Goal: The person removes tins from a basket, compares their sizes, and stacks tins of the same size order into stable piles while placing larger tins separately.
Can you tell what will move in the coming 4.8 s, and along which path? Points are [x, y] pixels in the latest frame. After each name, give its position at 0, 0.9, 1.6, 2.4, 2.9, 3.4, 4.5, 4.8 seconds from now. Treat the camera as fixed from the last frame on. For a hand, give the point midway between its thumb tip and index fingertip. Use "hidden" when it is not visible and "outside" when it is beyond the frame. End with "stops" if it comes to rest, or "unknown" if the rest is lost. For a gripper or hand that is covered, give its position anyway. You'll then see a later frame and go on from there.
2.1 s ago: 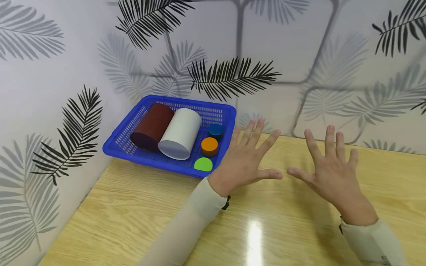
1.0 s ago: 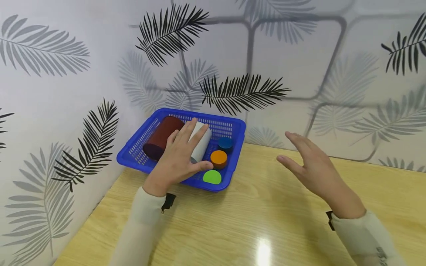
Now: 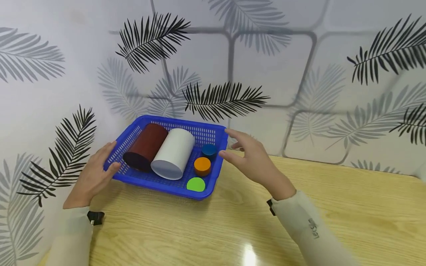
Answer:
small orange tin: [202, 166] [202, 166] [202, 166] [199, 162] [199, 148] [223, 138] [252, 144] [259, 147]
right hand: [222, 141] [197, 146] [198, 159] [202, 163] [198, 147] [221, 134] [249, 141] [254, 145]

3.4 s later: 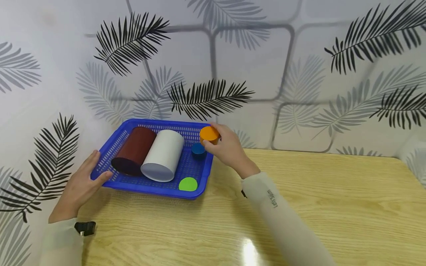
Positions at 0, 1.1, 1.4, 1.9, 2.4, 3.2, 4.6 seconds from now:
small orange tin: [209, 136] [239, 140] [246, 143] [255, 148] [258, 153] [256, 158] [256, 158]
right hand: [209, 132] [238, 137] [243, 141] [251, 145] [255, 150] [256, 147] [183, 169]

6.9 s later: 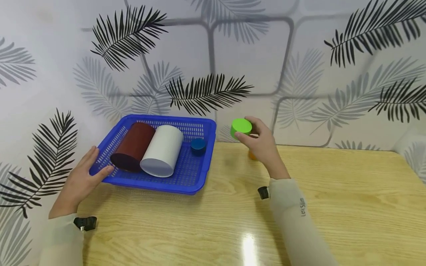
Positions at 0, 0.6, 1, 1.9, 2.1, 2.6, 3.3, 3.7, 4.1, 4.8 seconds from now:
small green tin: [241, 129] [258, 137] [259, 142] stops
right hand: [238, 127] [253, 135] [256, 139] [255, 141] [254, 141] [255, 127] [215, 121] [200, 125] [194, 134] [193, 145]

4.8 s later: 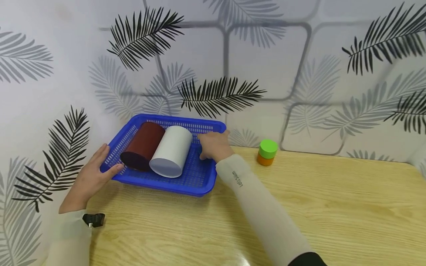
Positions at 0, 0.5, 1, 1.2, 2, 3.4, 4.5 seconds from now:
small blue tin: [203, 144] [200, 142] [210, 133] [216, 133] [247, 133] [271, 139] [271, 140]
right hand: [202, 147] [203, 143] [209, 129] [215, 129] [244, 130] [266, 136] [268, 130]

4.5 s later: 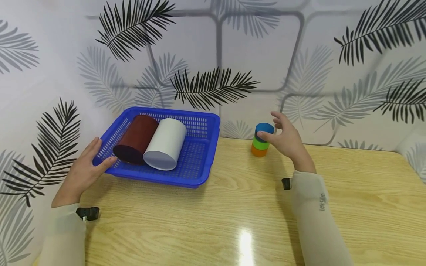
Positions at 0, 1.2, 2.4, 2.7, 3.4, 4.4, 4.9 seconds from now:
large white tin: [165, 144] [165, 144] [164, 144] [166, 144] [165, 128] [163, 106] [168, 105]
right hand: [262, 123] [208, 107] [174, 124] [176, 124] [169, 114] [170, 92] [175, 91]

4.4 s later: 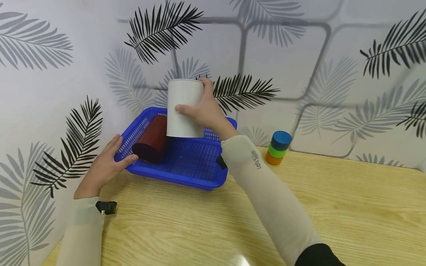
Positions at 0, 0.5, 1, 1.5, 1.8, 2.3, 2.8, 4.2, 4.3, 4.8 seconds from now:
large white tin: [186, 109] [192, 108] [202, 113] [224, 120] [238, 124] [262, 136] [291, 145] [343, 159] stops
right hand: [192, 95] [198, 94] [206, 101] [227, 114] [241, 121] [264, 135] [291, 143] [341, 156] stops

